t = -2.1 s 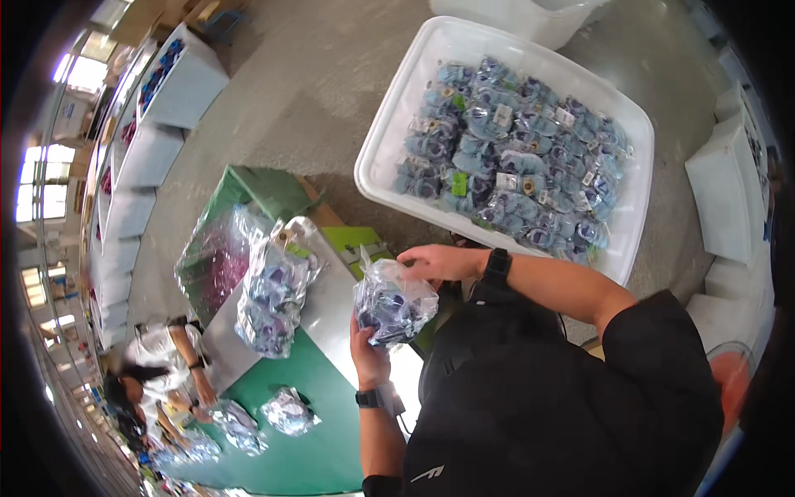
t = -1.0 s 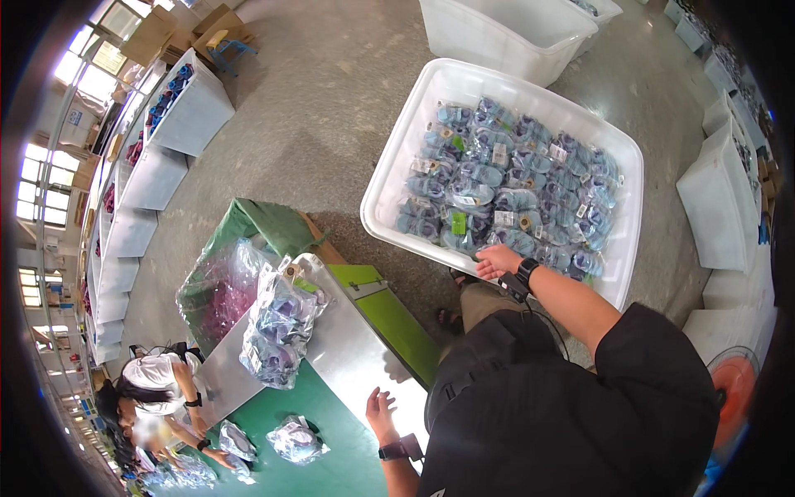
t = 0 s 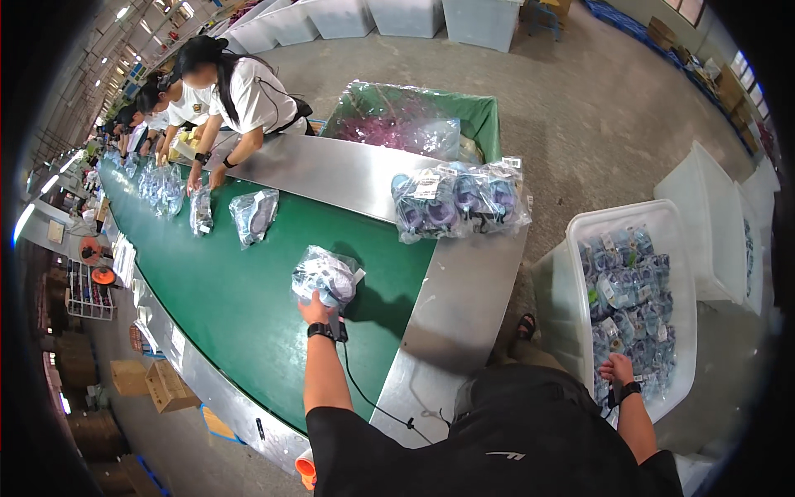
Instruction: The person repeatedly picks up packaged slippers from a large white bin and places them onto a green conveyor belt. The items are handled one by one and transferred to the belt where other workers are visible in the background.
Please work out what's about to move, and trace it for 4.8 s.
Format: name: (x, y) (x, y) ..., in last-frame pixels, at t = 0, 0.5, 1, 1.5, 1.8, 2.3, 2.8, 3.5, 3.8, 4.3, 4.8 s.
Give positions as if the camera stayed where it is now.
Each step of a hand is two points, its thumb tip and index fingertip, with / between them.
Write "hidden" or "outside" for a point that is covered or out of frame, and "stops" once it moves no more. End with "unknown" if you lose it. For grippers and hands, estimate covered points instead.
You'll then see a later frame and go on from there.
bagged pair of blue slippers: (327, 277) (362, 295) (411, 324) (515, 323) (554, 327) (608, 304) (608, 304) hidden hidden hidden hidden
left hand: (314, 289)/(308, 295) (369, 320)/(341, 310) (404, 344)/(378, 327) (491, 320)/(479, 295) (537, 323)/(526, 299) (495, 321)/(486, 304) (454, 337)/(447, 323) (452, 332)/(456, 337) stops
right hand: (610, 355)/(608, 356) (595, 357)/(592, 357) (587, 346)/(584, 348) (562, 319)/(553, 317) (568, 315)/(559, 315) (619, 319)/(609, 319) (616, 336)/(610, 340) (613, 355)/(611, 362) (617, 343)/(613, 348) (618, 330)/(612, 336) (618, 340)/(612, 346)

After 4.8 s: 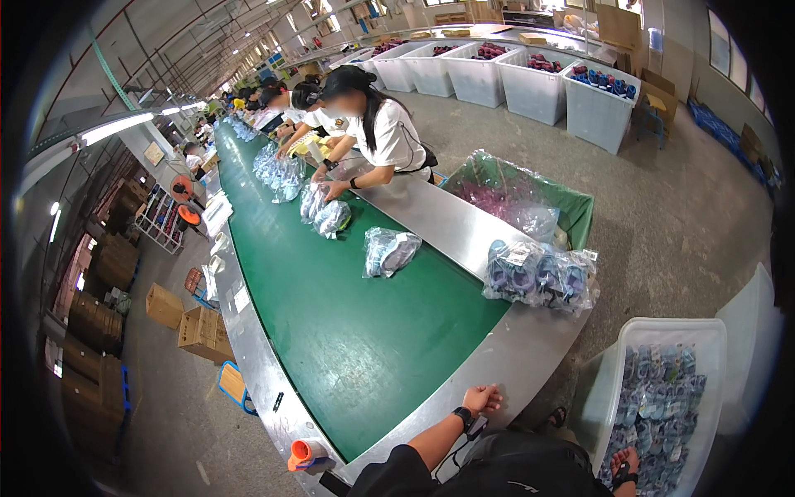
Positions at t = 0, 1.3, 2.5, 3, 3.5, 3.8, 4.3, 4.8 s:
bagged pair of blue slippers: (390, 251) (390, 251) (390, 251) (390, 251) (390, 251) (413, 263) (446, 302) (452, 313)
left hand: (495, 384)/(498, 392) (495, 383)/(498, 392) (495, 386)/(498, 392) (472, 350)/(472, 353) (437, 287)/(422, 276) (435, 287)/(417, 272) (430, 326)/(436, 324) (440, 323)/(434, 322)

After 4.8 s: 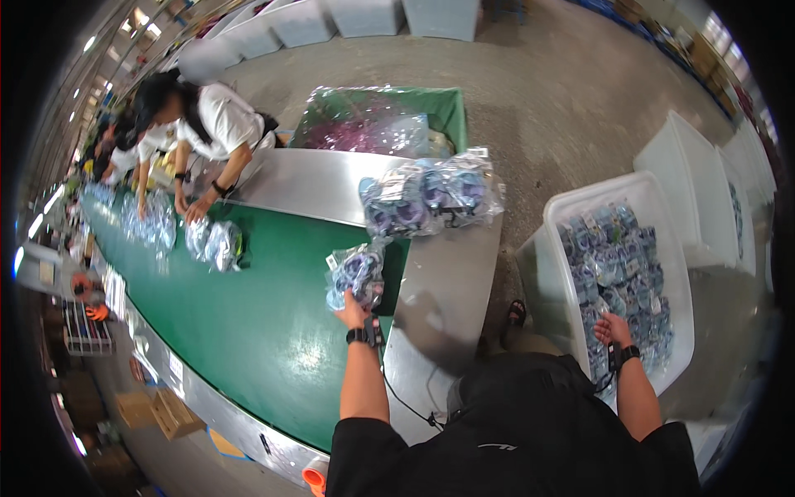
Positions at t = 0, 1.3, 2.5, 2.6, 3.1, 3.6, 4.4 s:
bagged pair of blue slippers: (355, 276) (557, 313) (605, 267) (605, 267) (605, 267) hidden hidden
left hand: (349, 289)/(344, 290) (566, 298)/(564, 288) (487, 319)/(480, 315) (478, 324)/(471, 320) (445, 344)/(439, 339) (402, 331)/(401, 328) (417, 321)/(425, 325)
right hand: (606, 312)/(603, 315) (590, 298)/(575, 291) (616, 264)/(607, 273) (611, 279)/(602, 287) (604, 313)/(602, 318) (606, 327)/(603, 333) (598, 301)/(597, 303)

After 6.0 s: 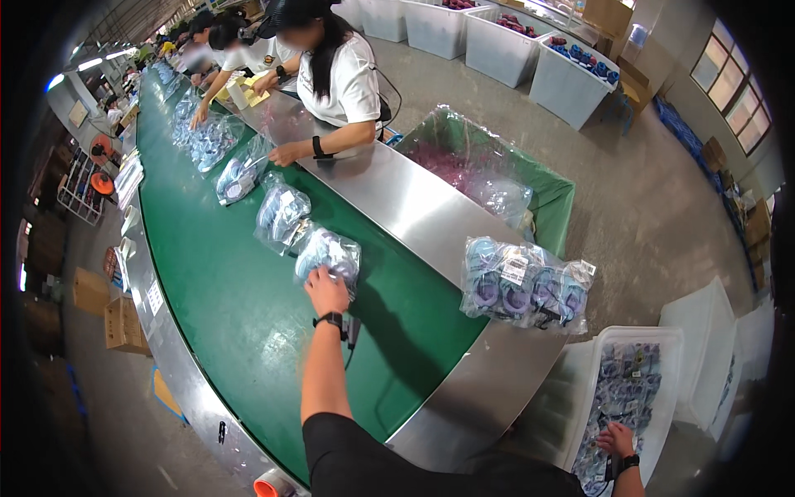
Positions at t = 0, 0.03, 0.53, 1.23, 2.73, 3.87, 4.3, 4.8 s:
bagged pair of blue slippers: (328, 258) (330, 262) (359, 321) (430, 364) (662, 393) hidden hidden hidden
left hand: (338, 277)/(324, 265) (345, 284)/(328, 271) (327, 345)/(340, 330) (386, 372)/(401, 355) (523, 419)/(516, 417) (460, 424)/(455, 419) (442, 415)/(446, 419) (443, 416)/(449, 419)
right hand: (613, 425)/(610, 424) (611, 425)/(608, 424) (607, 433)/(604, 433) (601, 422)/(596, 419) (659, 394)/(651, 391) (584, 428)/(582, 433) (590, 407)/(586, 409) (589, 414)/(586, 415)

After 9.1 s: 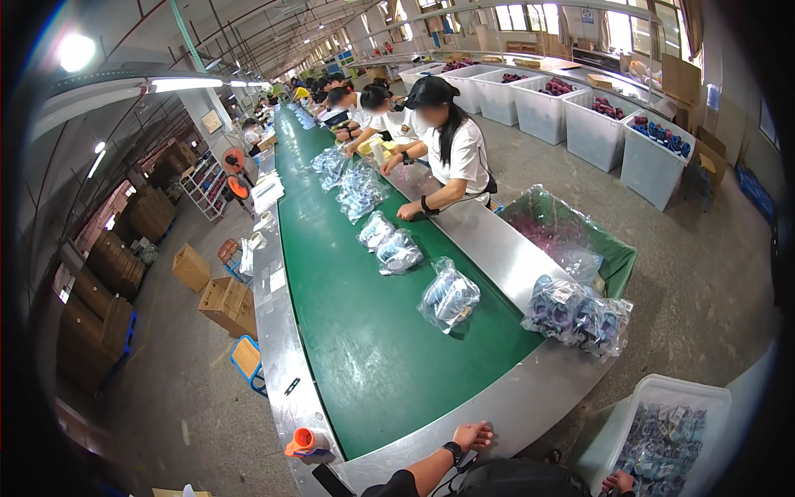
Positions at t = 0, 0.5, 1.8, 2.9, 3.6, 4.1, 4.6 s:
bagged pair of blue slippers: (450, 298) (450, 298) (450, 298) (450, 298) (507, 278) (552, 329) (592, 388)
left hand: (486, 421)/(490, 429) (485, 422)/(489, 429) (483, 422)/(487, 429) (462, 367)/(463, 370) (460, 324)/(441, 317) (465, 393)/(457, 376) (464, 390)/(463, 386)
right hand: (616, 471)/(610, 475) (616, 474)/(609, 475) (618, 472)/(612, 476) (622, 482)/(619, 486) outside (617, 489)/(612, 493) (612, 471)/(607, 473)

